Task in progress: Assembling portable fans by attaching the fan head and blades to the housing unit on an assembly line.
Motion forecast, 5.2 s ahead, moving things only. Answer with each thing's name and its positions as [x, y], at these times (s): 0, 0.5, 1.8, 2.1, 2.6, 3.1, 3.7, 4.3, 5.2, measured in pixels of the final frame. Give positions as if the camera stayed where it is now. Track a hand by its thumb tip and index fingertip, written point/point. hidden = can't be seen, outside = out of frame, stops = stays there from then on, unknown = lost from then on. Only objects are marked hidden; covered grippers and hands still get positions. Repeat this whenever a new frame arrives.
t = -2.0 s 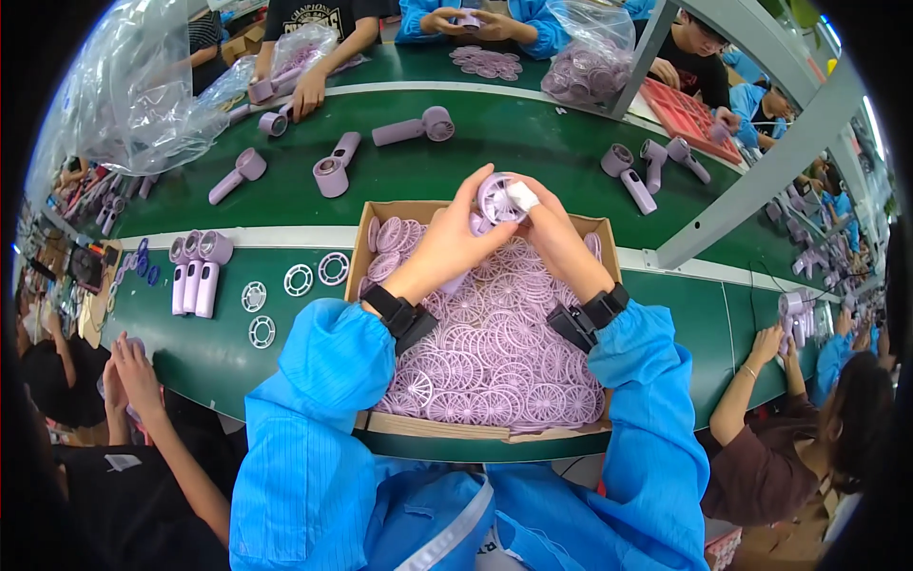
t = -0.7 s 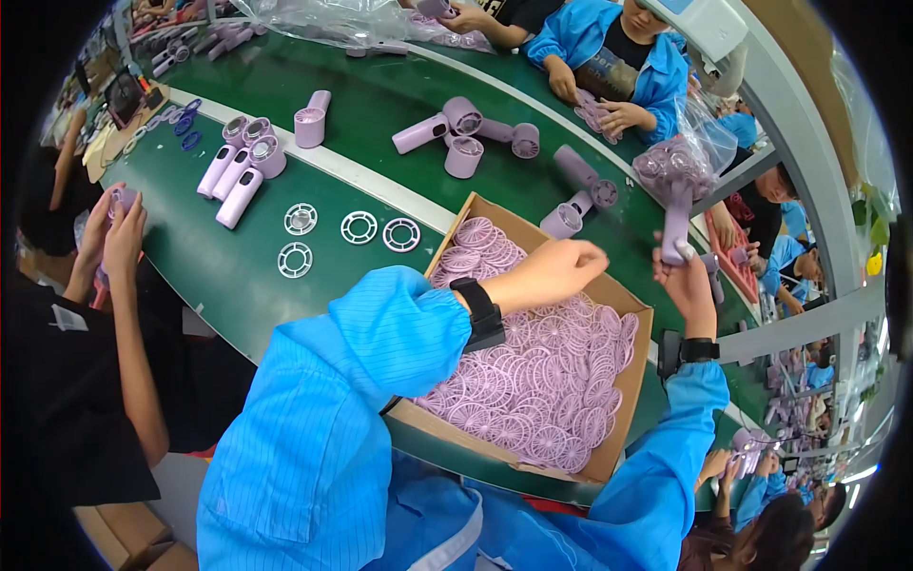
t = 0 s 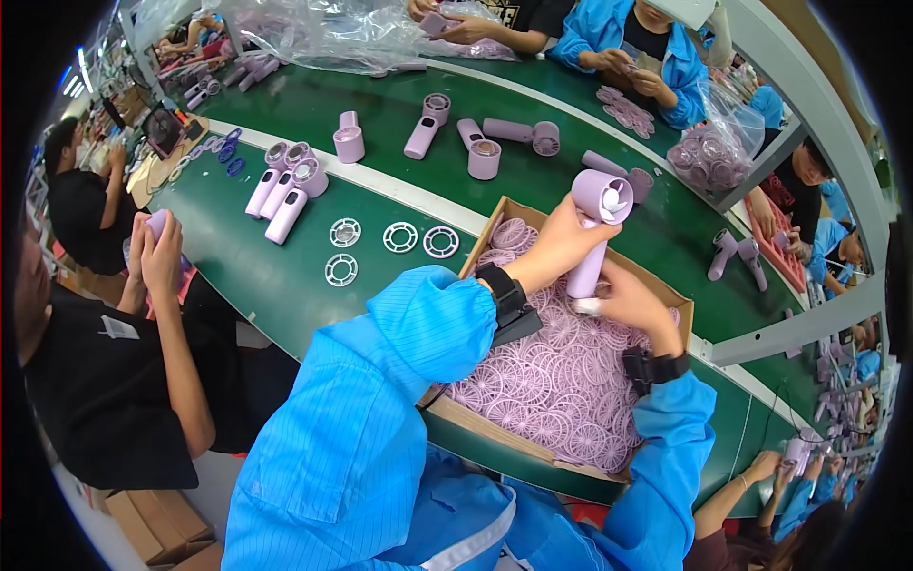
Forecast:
lilac handheld fan: [595, 228] [605, 253] [715, 380] stops
lilac handheld fan: [428, 124] [439, 106] [654, 245] [648, 238] [642, 241] [657, 247] [644, 251] [637, 272] [633, 270]
left hand: [619, 228]/[601, 201] [458, 127]/[444, 119] [622, 233]/[596, 172] [616, 226]/[595, 162] [620, 233]/[604, 196] [634, 251]/[614, 189] [635, 248]/[620, 206] [626, 272]/[633, 208] [629, 278]/[634, 214]
right hand: [579, 304]/[577, 263] [590, 271]/[585, 251] [581, 298]/[582, 274] [588, 304]/[583, 286] [640, 256]/[637, 247] [648, 256]/[646, 241] [653, 275]/[642, 243] [626, 269]/[648, 241] [642, 260]/[652, 235]

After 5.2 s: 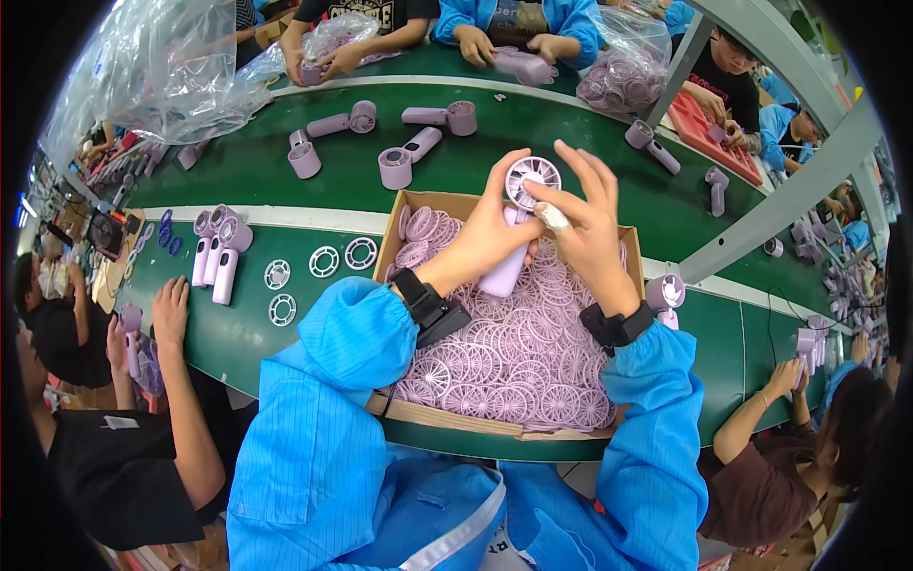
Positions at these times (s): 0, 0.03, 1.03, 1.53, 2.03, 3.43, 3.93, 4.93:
lilac handheld fan: [665, 298] [665, 298] [665, 298] [531, 217] [471, 195] [487, 192] [516, 213] [517, 219]
lilac handheld fan: [519, 217] [520, 216] [487, 158] [439, 160] stops
round lilac fan grille: hidden hidden hidden hidden [531, 249] [545, 184] stops
left hand: [542, 225]/[528, 159] [543, 223]/[529, 156] [485, 170]/[481, 150] [556, 210]/[549, 180] [507, 175]/[469, 144] [514, 176]/[512, 172] [511, 201]/[531, 218] [509, 204]/[527, 227]
right hand: [547, 202]/[546, 173] [547, 202]/[547, 171] [674, 328]/[680, 311] [584, 238]/[575, 220] [532, 247]/[527, 239] [539, 210]/[542, 178] [537, 213]/[547, 177] [540, 223]/[540, 190]

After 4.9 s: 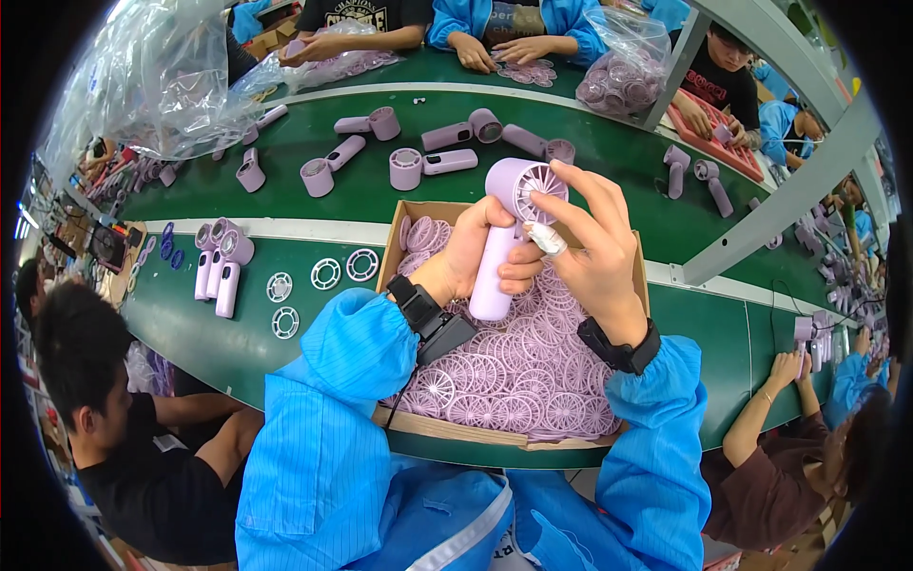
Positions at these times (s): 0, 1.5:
left hand: [506, 211]/[524, 234] [547, 228]/[539, 164]
right hand: [537, 229]/[536, 196] [564, 196]/[549, 171]

